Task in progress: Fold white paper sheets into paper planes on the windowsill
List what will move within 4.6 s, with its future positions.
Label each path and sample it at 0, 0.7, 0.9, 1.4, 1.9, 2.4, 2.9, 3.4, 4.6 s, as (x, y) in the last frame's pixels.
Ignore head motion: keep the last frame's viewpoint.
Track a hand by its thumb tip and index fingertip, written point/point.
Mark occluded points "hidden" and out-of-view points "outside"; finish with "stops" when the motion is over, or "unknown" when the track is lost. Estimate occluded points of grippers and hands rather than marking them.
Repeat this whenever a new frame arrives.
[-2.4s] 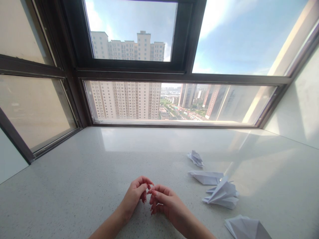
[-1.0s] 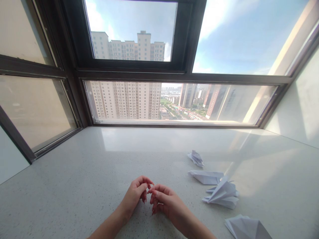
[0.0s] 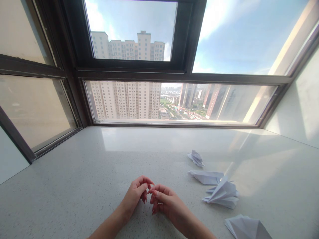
right hand: (153, 190)/(149, 194) (152, 190)/(149, 194) (152, 191)/(149, 194) (152, 190)/(149, 194) (152, 190)/(149, 194) (152, 191)/(150, 194) (152, 191)/(150, 195) (150, 192)/(150, 195) (191, 200)/(181, 196)

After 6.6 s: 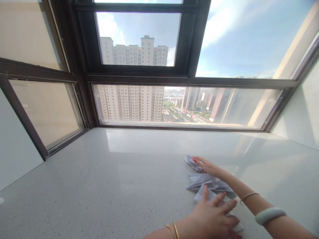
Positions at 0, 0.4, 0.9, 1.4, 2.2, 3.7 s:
small folded paper figure: (192, 162) (173, 168) (166, 160) stops
long flat paper plane: (201, 179) (181, 181) (182, 179) (173, 177) (160, 173) (148, 168)
fan-winged paper plane: (218, 186) (196, 185) (169, 182) (164, 184) hidden hidden
wide pentagonal folded paper: (205, 195) (178, 192) (161, 190) (158, 201) (107, 193) (136, 193)
flat square folded paper: (236, 224) (216, 214) (209, 209) (205, 206) (142, 178) (141, 183)
left hand: outside/(238, 222) (213, 226)/(212, 211) (204, 234)/(199, 205) (207, 204)/(200, 184) (136, 170)/(138, 160) (128, 183)/(126, 166)
right hand: (193, 159)/(190, 159) (174, 164)/(171, 170) (194, 152)/(187, 154) (204, 158)/(196, 164) (196, 163)/(189, 169) (187, 168)/(183, 176)

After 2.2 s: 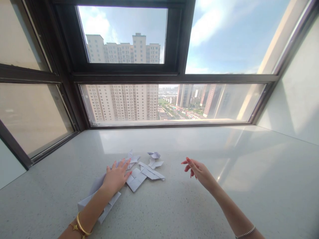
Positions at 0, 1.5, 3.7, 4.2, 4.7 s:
small folded paper figure: (155, 155) (155, 155) hidden (138, 156) (119, 161)
long flat paper plane: (152, 173) (136, 170) stops
wide pentagonal folded paper: (91, 201) (117, 200) stops
small triangular paper plane: hidden (109, 160) (116, 151) stops
left hand: (129, 172)/(131, 161) (121, 185)/(119, 168) unknown
right hand: (188, 160)/(182, 166) (180, 166)/(176, 173) (174, 170)/(172, 178) (173, 171)/(171, 179) (171, 172)/(171, 181)

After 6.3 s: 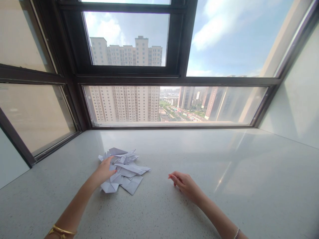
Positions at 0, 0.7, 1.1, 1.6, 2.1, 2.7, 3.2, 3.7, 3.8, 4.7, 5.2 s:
long flat paper plane: (134, 169) (139, 170) (138, 170) (138, 170) (138, 170) (138, 170) (138, 170) (133, 168) (132, 168) (123, 166) (122, 166)
fan-winged paper plane: (105, 158) (105, 158) (105, 158) (105, 158) (105, 158) (105, 158) (105, 158) (105, 158) (105, 158) (96, 160) (96, 159)
wide pentagonal folded paper: (110, 185) (111, 182) (111, 182) (111, 182) (111, 176) (155, 186) (163, 178) (114, 168) (114, 168) (103, 166) (103, 167)
flat rectangular folded paper: hidden hidden hidden hidden hidden (110, 185) (110, 185) (110, 185) (110, 185) (103, 185) (105, 185)
narrow pointed paper plane: (98, 174) (98, 174) (98, 174) (98, 174) (98, 174) (98, 174) (98, 174) (98, 174) (98, 174) (92, 179) (91, 180)
left hand: (115, 169)/(115, 158) (138, 184)/(144, 175) (119, 166)/(120, 160) (112, 161)/(109, 155) (110, 169)/(105, 175) (152, 178)/(148, 181) (151, 181)/(153, 172) (147, 184)/(146, 173) (145, 183)/(144, 173) (137, 177)/(138, 167) (139, 166)/(137, 158)
right hand: (170, 175)/(170, 182) (171, 175)/(170, 183) (170, 176)/(170, 183) (170, 176)/(169, 182) (171, 174)/(170, 181) (162, 185)/(158, 181) (163, 176)/(161, 177) (127, 158)/(129, 156) (135, 160)/(135, 155) (182, 173)/(179, 174) (177, 178)/(173, 180)

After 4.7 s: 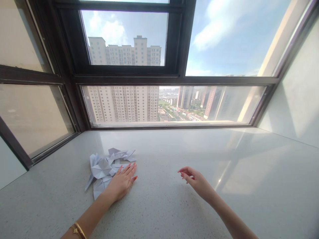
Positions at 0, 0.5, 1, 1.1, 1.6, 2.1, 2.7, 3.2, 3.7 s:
left hand: (136, 178)/(137, 168) (138, 167)/(136, 159) (149, 197)/(150, 183) (149, 199)/(152, 183) unknown
right hand: (181, 173)/(179, 175) (176, 179)/(173, 180) (172, 190)/(166, 181) (173, 189)/(167, 179) (173, 192)/(168, 180) (173, 193)/(168, 180) unknown

